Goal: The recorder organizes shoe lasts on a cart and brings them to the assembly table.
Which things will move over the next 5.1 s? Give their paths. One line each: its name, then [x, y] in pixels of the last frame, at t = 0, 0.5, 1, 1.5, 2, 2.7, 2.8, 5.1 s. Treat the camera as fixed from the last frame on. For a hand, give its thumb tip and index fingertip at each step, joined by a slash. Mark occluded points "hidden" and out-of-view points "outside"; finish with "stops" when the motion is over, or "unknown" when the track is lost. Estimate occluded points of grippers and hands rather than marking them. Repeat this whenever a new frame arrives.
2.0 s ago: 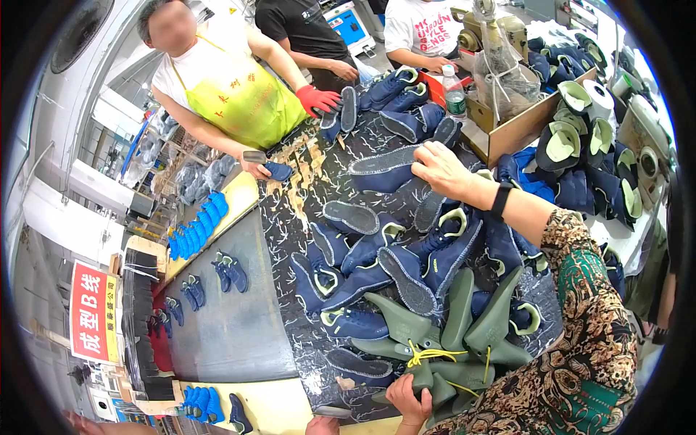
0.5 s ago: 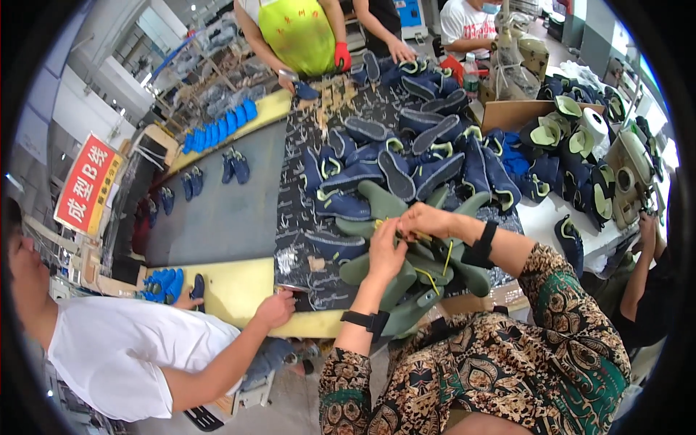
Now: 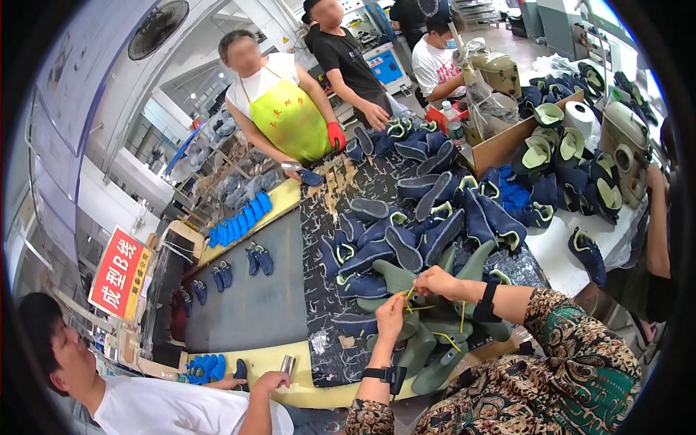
yellow cord: [410, 296] [400, 296] [392, 287] [389, 296] [417, 312] [441, 244] [444, 259] [442, 197]
left hand: [402, 298]/[404, 295] [371, 276]/[374, 281] [332, 237]/[342, 243] [334, 314]/[333, 308] [436, 380]/[401, 362] [413, 324]/[386, 312] [410, 328]/[387, 318] [330, 192]/[331, 200]
right hand: [415, 283]/[414, 291] [404, 286]/[412, 299] [470, 238]/[461, 238] [424, 266]/[425, 265] [459, 310]/[474, 310] [394, 157]/[415, 165] [409, 194]/[425, 202] [357, 97]/[368, 102]

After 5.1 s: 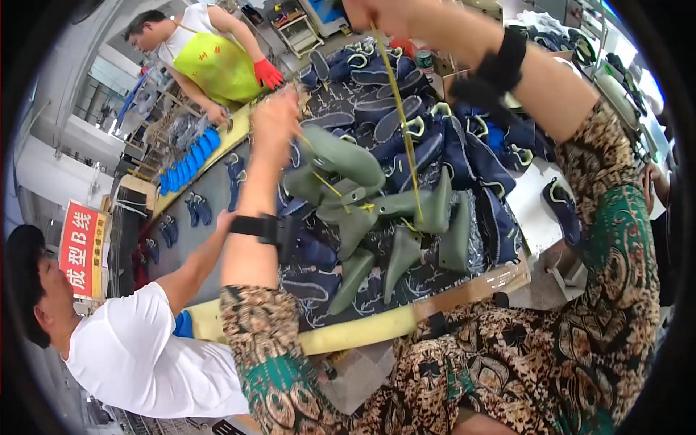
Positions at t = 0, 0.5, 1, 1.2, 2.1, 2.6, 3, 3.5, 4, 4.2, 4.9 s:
yellow cord: [402, 125] [305, 120] [316, 131] [293, 98] [280, 120] [327, 167] [342, 184] [297, 101] [283, 125] [218, 122] [381, 349]
left hand: [265, 123]/[267, 132] [277, 94]/[285, 112] [241, 61]/[244, 81] [204, 56]/[200, 72] [160, 88]/[164, 105] [255, 142]/[269, 151] [302, 181]/[313, 191] [169, 38]/[175, 48] [138, 188]/[152, 196] [165, 246]/[182, 238] [385, 342]/[388, 338]
right hand: [299, 6]/[314, 12] [296, 166]/[291, 144] [302, 144]/[314, 173] [278, 121]/[304, 146] [330, 131]/[352, 150] [357, 190]/[354, 174] [381, 229]/[377, 216] [333, 96]/[339, 122] [374, 70]/[375, 91] [296, 39]/[298, 42] [418, 247]/[407, 232]

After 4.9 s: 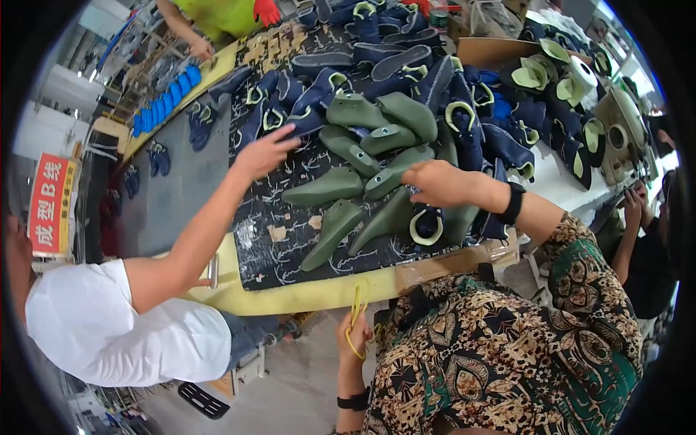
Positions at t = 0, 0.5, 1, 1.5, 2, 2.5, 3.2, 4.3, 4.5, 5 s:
yellow cord: [357, 318] [360, 279] [336, 259] [332, 271] [313, 262] [337, 278] [286, 304] [337, 255] [341, 263] [309, 259]
green shoe last: [332, 232] [332, 232] [318, 228] [321, 238] [312, 237] [304, 239] [183, 280] stops
green shoe last: [383, 221] [363, 233] [373, 203] [342, 24] [325, 24] stops
green shoe last: [324, 189] [324, 189] [324, 189] [324, 189] [324, 189] [337, 213] [345, 235] [299, 18] stops
green shoe last: [348, 149] [348, 149] [348, 149] [348, 149] [348, 149] [348, 149] [348, 149] [328, 205] [330, 233] [326, 182]
left hand: [363, 311]/[368, 306] [362, 274]/[365, 274] [307, 231]/[328, 234] [315, 252]/[325, 261] [294, 249]/[296, 257] [339, 265]/[306, 259] [302, 299]/[296, 293] [338, 242]/[314, 226] [344, 256]/[319, 238] [311, 253]/[299, 247]
right hand: [419, 207]/[410, 187] [375, 243]/[368, 224] [382, 179]/[384, 179] [358, 31]/[348, 37] [330, 215]/[328, 211] [331, 226]/[341, 209] [356, 229]/[374, 222] [326, 225]/[341, 209] [302, 217]/[295, 194] [318, 144]/[330, 137]

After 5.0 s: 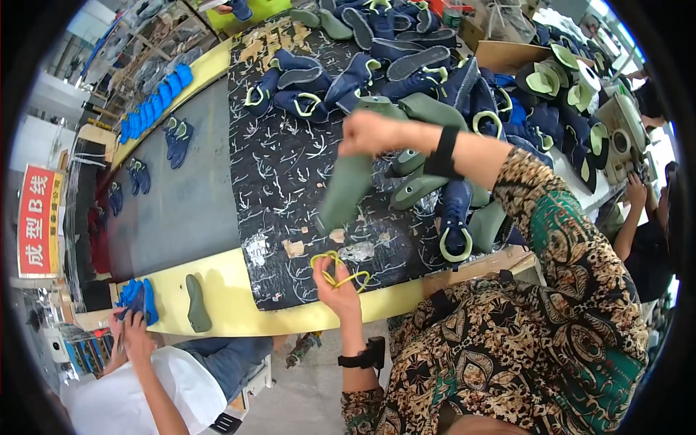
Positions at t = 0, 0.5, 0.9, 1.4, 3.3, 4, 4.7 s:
yellow cord: [338, 272] [399, 192] [377, 192] [304, 296] [326, 289] [336, 285] [337, 283]
green shoe last: [346, 190] [329, 45] stops
green shoe last: [419, 188] [419, 188] [426, 182] [328, 252] [274, 247] stops
green shoe last: [409, 162] [409, 162] [417, 154] [361, 238] [300, 237] stops
green shoe last: [378, 108] [378, 108] [378, 108] [378, 108] [357, 230] [325, 237] [323, 244]
green shoe last: [433, 111] [433, 111] [433, 111] [433, 111] [433, 111] [379, 259] [345, 14]
left hand: [340, 265]/[326, 259] [408, 178]/[402, 164] [402, 176]/[395, 169] [330, 292]/[313, 285] [327, 280]/[307, 272] [328, 267]/[316, 276] [327, 270]/[312, 269]
right hand: [344, 153]/[354, 146] [429, 146]/[426, 140] [436, 200]/[435, 169] [365, 254]/[350, 242] [375, 198]/[354, 176] [388, 222]/[394, 218] [419, 81]/[412, 86]

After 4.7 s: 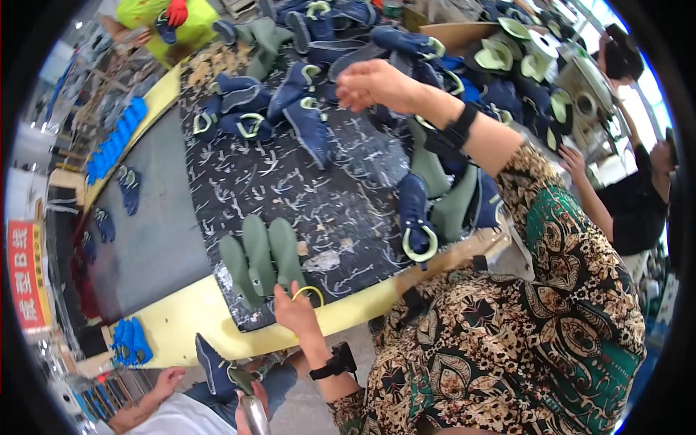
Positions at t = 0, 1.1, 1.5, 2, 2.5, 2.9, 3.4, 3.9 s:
yellow cord: [308, 295] [380, 255] [355, 274] [360, 246] [340, 256] [337, 259] [254, 254] [244, 233]
green shoe last: [455, 207] [455, 207] [455, 207] [436, 224] [417, 232] [414, 242] [388, 241] [321, 242]
navy shoe upper with lime collar: [415, 217] [415, 217] [415, 217] [415, 217] [312, 236] [309, 219] [224, 209] [222, 211]
navy shoe upper with lime collar: [486, 202] [478, 185] [347, 222] [343, 213] [334, 217] [338, 207] [254, 210] [252, 206]
left hand: [296, 283]/[281, 285] [371, 257]/[371, 247] [349, 262]/[336, 251] [375, 242]/[363, 226] [347, 249]/[322, 246] [328, 244]/[312, 236] [248, 231]/[229, 226] [238, 233]/[229, 217]
right hand: [356, 77]/[351, 83] [478, 196]/[492, 172] [439, 213]/[430, 189] [462, 218]/[456, 205] [444, 228]/[429, 213] [427, 245]/[408, 234] [399, 248]/[380, 240] [355, 223]/[341, 205]

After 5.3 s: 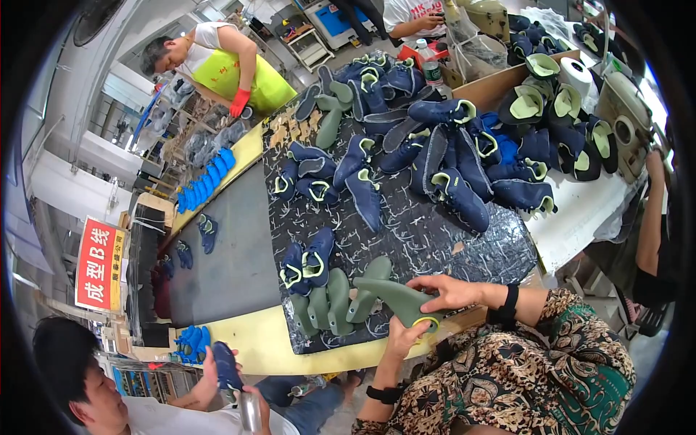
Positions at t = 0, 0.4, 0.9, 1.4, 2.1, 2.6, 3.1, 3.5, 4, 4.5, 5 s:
yellow cord: [424, 326] [417, 338] [415, 342] [460, 331] [552, 322] [594, 369] [613, 369] [618, 380] hidden hidden hidden
green shoe last: [398, 299] [436, 302] [363, 123] hidden hidden hidden hidden hidden hidden hidden hidden
left hand: [427, 323]/[425, 309] [417, 338]/[410, 317] [412, 346]/[406, 330] [444, 310]/[448, 309] [553, 329]/[558, 302] [584, 375]/[595, 369] [622, 336]/[626, 328] [623, 350]/[623, 347] unknown
right hand: [422, 309]/[409, 288] [434, 284]/[434, 279] [360, 253]/[348, 249] [460, 331]/[444, 337] [552, 319]/[536, 321] [598, 362]/[589, 362] [614, 366]/[611, 366] [620, 376]/[618, 375] unknown

